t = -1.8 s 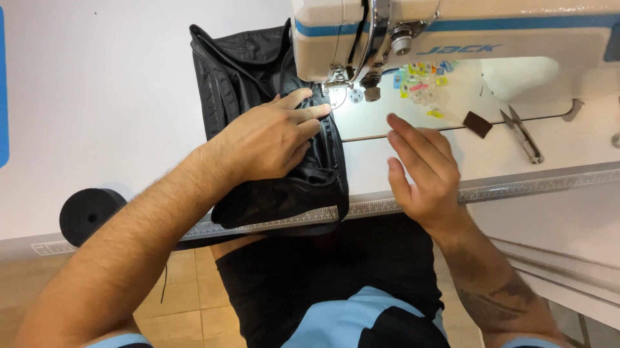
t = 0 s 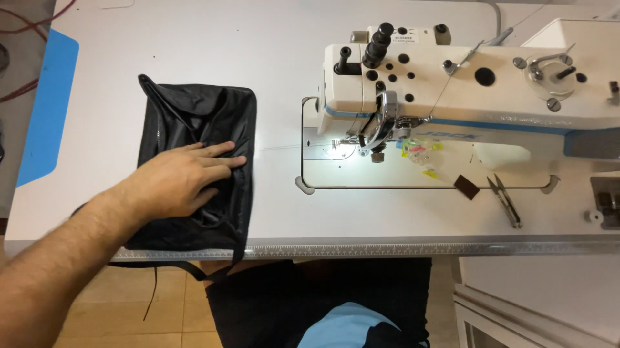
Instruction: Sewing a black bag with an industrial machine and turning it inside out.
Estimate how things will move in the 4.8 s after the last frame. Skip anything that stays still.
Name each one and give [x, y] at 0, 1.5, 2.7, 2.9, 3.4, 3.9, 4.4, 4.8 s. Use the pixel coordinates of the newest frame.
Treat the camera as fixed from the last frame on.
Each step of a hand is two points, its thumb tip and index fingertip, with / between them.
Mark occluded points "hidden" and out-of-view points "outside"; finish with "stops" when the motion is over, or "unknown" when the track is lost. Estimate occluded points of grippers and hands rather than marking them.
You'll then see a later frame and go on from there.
black fabric bag: [194, 164] [230, 197] [185, 174] [186, 173] [193, 178] [198, 179] [209, 181] [206, 181]
metal thread snips: [505, 201] [299, 174] [320, 244] [297, 247] [257, 243] [248, 238] [251, 232] [254, 238]
black binding tape strip: [160, 265] [160, 265] [160, 265] [160, 265] [102, 309] [98, 302] [102, 301] [96, 295]
left hand: [215, 194]/[225, 182] [282, 160]/[280, 163] [228, 229]/[220, 217] [226, 214]/[228, 218] [219, 207]/[226, 208] [215, 217]/[226, 220] [226, 231]/[233, 234] [219, 230]/[225, 236]
right hand: [572, 187]/[577, 191] [289, 179]/[301, 172] [319, 245]/[312, 246] [299, 248]/[291, 250] [254, 219]/[241, 244] [248, 215]/[230, 243] [250, 208]/[234, 235] [250, 214]/[241, 241]

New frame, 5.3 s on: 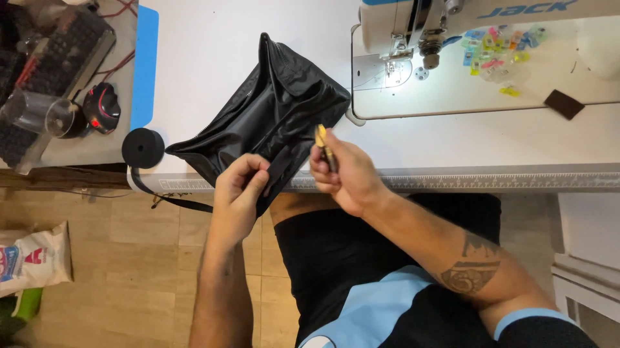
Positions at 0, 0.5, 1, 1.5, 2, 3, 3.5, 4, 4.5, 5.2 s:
black fabric bag: [263, 118] [256, 136] [240, 135] [240, 130] [233, 144] [270, 141] [283, 168] [282, 172] [264, 172] [277, 159]
metal thread snips: [326, 149] [369, 159] [326, 171] [308, 145] [379, 137] [458, 115] [417, 133] [303, 120] [423, 146] [375, 176]
black binding tape strip: [184, 203] [161, 203] [208, 210] [208, 210] [208, 210] hidden hidden hidden hidden hidden
left hand: [265, 172]/[272, 178] [172, 212]/[160, 204] [289, 167]/[290, 171] [279, 144]/[283, 156] [345, 277]/[331, 251] [267, 75]/[281, 82] [300, 100]/[293, 107] [301, 97]/[294, 105] [151, 212]/[116, 192] [218, 200]/[216, 175]
right hand: [329, 128]/[317, 155] [390, 133]/[368, 149] [340, 156]/[343, 161] [314, 144]/[327, 134] [381, 143]/[392, 126] [456, 117]/[466, 92] [410, 133]/[412, 113] [305, 116]/[317, 117] [429, 138]/[428, 137] [383, 167]/[384, 155]

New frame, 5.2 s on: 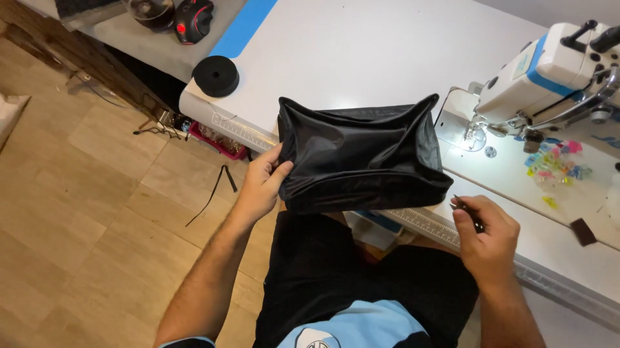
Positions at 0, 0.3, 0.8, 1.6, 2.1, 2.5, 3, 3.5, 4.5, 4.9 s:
black fabric bag: [360, 157] [359, 180] [377, 178] [390, 200] [394, 224] [393, 241] [382, 244] [411, 239] [406, 202] [399, 219]
metal thread snips: [468, 213] [469, 230] [519, 198] [533, 208] stops
left hand: [291, 162]/[297, 140] [289, 158]/[303, 141] [314, 145]/[338, 150] [428, 157]/[414, 83] [402, 187]/[431, 140] [366, 189]/[402, 164] [355, 163]/[375, 135] [409, 173]/[427, 138] [479, 329]/[499, 319] [381, 252]/[402, 228]
right hand: [457, 210]/[456, 201] [460, 230]/[456, 217] [521, 208]/[540, 188] [397, 214]/[411, 238] [440, 201]/[439, 230] [456, 217]/[463, 232] [472, 212]/[468, 232] [405, 224]/[409, 206] [381, 249]/[406, 204] [424, 275]/[454, 273]

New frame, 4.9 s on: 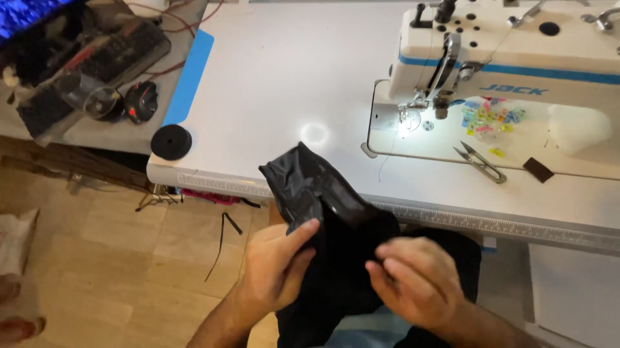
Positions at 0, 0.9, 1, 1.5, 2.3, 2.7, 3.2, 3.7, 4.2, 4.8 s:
black fabric bag: [327, 217] [316, 230] [317, 235] [347, 218] [318, 216] [310, 235] [317, 286] [337, 254] [339, 267] [315, 274]
left hand: [311, 252]/[318, 226] [296, 232]/[274, 206] [277, 239]/[273, 211] [301, 256]/[317, 227] [338, 262]/[335, 258] [328, 288]/[330, 280] [313, 307]/[333, 298] [269, 242]/[283, 231] [324, 285]/[330, 271] [280, 338]/[284, 318]
right hand: [362, 259]/[379, 249] [352, 218]/[342, 187] [358, 228]/[346, 198] [393, 192]/[389, 176] [369, 216]/[351, 195] [347, 247]/[339, 244] [356, 325]/[376, 310] [396, 220]/[380, 216] [345, 288]/[349, 270] [368, 268]/[369, 240]

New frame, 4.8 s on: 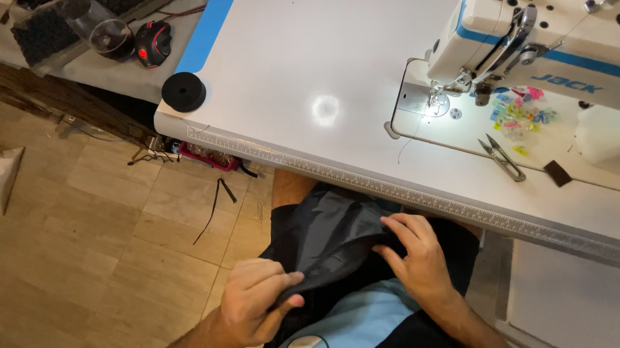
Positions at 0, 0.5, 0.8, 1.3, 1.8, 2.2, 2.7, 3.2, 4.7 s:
black fabric bag: [329, 242] [344, 253] [338, 256] [357, 194] [347, 196] [320, 210] [339, 186] [346, 193] [323, 191]
left hand: [298, 297]/[299, 279] [272, 301]/[257, 312] [218, 325]/[235, 318] [357, 226]/[373, 202] [339, 236]/[347, 211] [315, 235]/[311, 233] [330, 202]/[320, 181] [307, 198]/[305, 178] [365, 261]/[375, 247]
right hand: [377, 246]/[384, 218] [417, 235]/[435, 221] [411, 261]/[442, 244] [371, 214]/[377, 212] [374, 226]/[352, 214] [350, 236]/[346, 219] [383, 186]/[384, 174] [400, 195]/[398, 196] [363, 222]/[355, 232]

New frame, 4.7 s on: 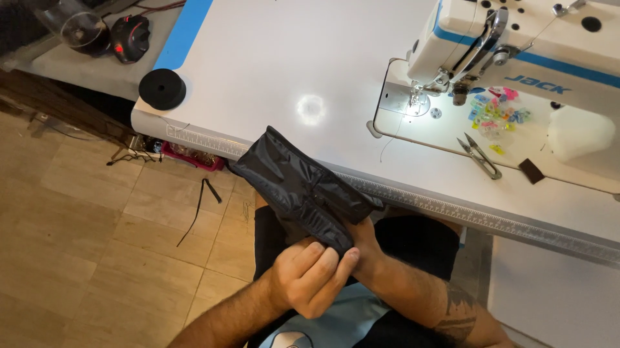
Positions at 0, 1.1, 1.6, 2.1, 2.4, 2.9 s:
black fabric bag: [305, 193] [359, 237] [358, 231] [333, 203] [328, 206] [309, 244]
left hand: [345, 265]/[355, 250] [290, 211]/[298, 204] [337, 219]/[337, 218] [370, 276]/[373, 268] [300, 245]/[315, 224] [253, 250]/[251, 230]
right hand: [346, 223]/[339, 234] [349, 236]/[345, 240] [360, 244]/[358, 243] [339, 232]/[343, 227] [325, 238]/[330, 228] [321, 265]/[329, 251]

